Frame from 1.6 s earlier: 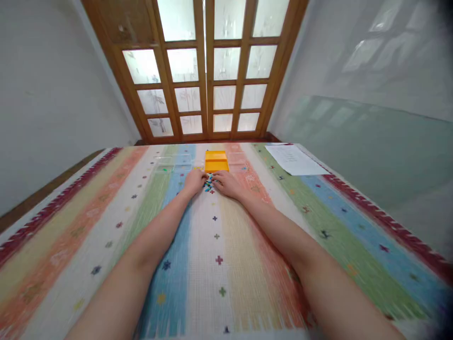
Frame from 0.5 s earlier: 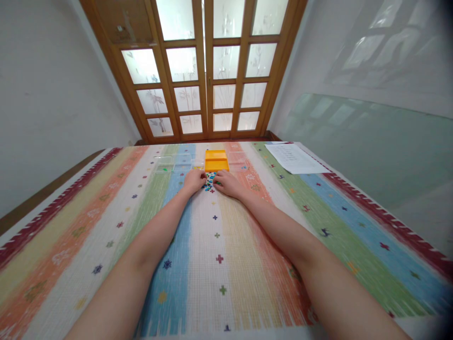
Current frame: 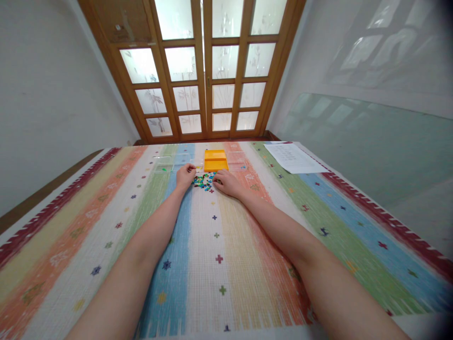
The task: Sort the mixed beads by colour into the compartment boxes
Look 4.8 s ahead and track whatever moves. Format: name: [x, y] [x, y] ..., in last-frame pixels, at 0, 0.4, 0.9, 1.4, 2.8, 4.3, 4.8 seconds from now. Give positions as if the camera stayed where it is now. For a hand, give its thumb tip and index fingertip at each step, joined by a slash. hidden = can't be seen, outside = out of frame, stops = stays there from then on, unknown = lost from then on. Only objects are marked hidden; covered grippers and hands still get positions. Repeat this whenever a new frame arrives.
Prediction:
yellow bead: hidden hidden [215, 181] [202, 167] hidden hidden hidden
yellow bead: hidden hidden hidden hidden [208, 175] [203, 165] hidden
left hand: [194, 171]/[196, 169] [191, 170]/[194, 164] [189, 174]/[193, 173] [194, 189]/[196, 181] [193, 189]/[196, 181] [193, 189]/[196, 182] [199, 190]/[202, 180]
right hand: [214, 183]/[214, 184] [214, 183]/[214, 184] [216, 181]/[215, 182] [203, 167]/[202, 168] [209, 176]/[208, 175] [206, 167]/[205, 166] [204, 180]/[201, 176]

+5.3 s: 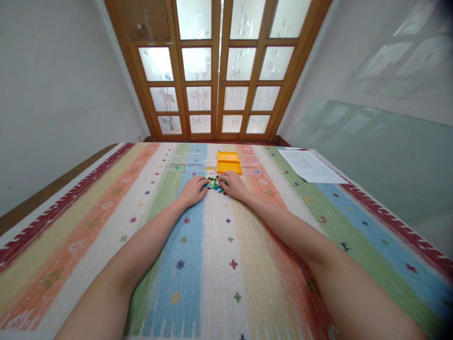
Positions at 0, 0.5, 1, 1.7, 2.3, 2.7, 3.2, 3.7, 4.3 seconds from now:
right hand: [220, 182]/[219, 182] [230, 183]/[226, 180] [227, 183]/[223, 180] [229, 182]/[224, 182] [217, 181]/[216, 182] [215, 183]/[211, 180] [220, 181]/[215, 181] [227, 186]/[221, 181] [226, 186]/[220, 182]

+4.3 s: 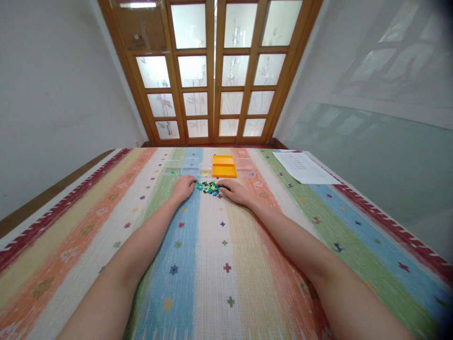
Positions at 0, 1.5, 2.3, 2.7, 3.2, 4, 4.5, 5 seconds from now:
green bead: [196, 180] [175, 170] hidden hidden hidden hidden hidden hidden
left hand: [194, 184]/[198, 182] [175, 172]/[174, 167] [199, 187]/[204, 185] [204, 189]/[209, 185] [203, 189]/[208, 186] [202, 188]/[207, 184] [200, 187]/[207, 186] [198, 184]/[204, 183]

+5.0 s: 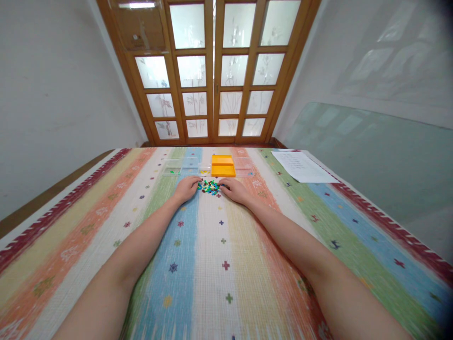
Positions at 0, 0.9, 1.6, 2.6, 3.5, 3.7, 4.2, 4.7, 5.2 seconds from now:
dark brown bead: [200, 179] [196, 174] [188, 171] stops
white bead: hidden hidden hidden [196, 182] [219, 165] [220, 167] [223, 171] stops
green bead: hidden hidden hidden hidden hidden [196, 184] [196, 182] [191, 175] [173, 169]
left hand: [197, 184]/[204, 183] [192, 180]/[198, 175] [186, 175]/[186, 168] [188, 177]/[190, 172] [194, 183]/[199, 181] [195, 184]/[199, 184] [194, 184]/[199, 183] [189, 180]/[195, 178] [172, 173]/[174, 168]
right hand: [221, 188]/[217, 187] [221, 188]/[217, 187] [217, 190]/[213, 189] [197, 184]/[194, 186] [219, 169]/[214, 165] [225, 169]/[221, 165] [236, 176]/[231, 174] [229, 182]/[224, 180] [229, 183]/[223, 182]

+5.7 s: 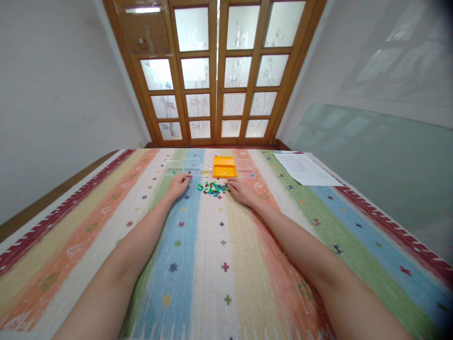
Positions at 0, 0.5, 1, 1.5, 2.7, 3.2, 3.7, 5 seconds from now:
green bead: hidden hidden hidden [199, 184] [193, 175] [174, 169] hidden hidden
left hand: [188, 180]/[192, 178] [196, 186]/[201, 186] [196, 186]/[201, 187] [197, 187]/[203, 186] [191, 180]/[197, 177] [173, 174]/[176, 169] unknown

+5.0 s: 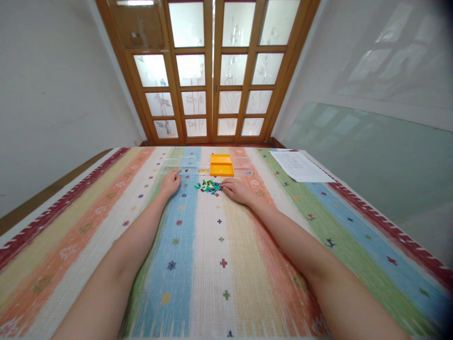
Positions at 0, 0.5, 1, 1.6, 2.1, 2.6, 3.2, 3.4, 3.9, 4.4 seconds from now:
blue bead: hidden hidden [221, 187] [232, 175] [247, 167] hidden hidden hidden hidden hidden
dark brown bead: hidden hidden hidden hidden hidden hidden hidden [201, 185] [196, 176] [183, 169]
left hand: [180, 177]/[183, 172] [180, 177]/[183, 172] [180, 178]/[184, 173] [181, 178]/[184, 173] [189, 181]/[194, 178] [197, 186]/[202, 186] [199, 188]/[204, 188] [199, 188]/[205, 188] [193, 180]/[198, 176] [185, 179]/[185, 167]
right hand: [223, 188]/[218, 188] [223, 189]/[217, 187] [223, 190]/[217, 189] [233, 178]/[228, 175] [250, 171]/[245, 166] [237, 176]/[233, 172] [236, 177]/[232, 173] stops

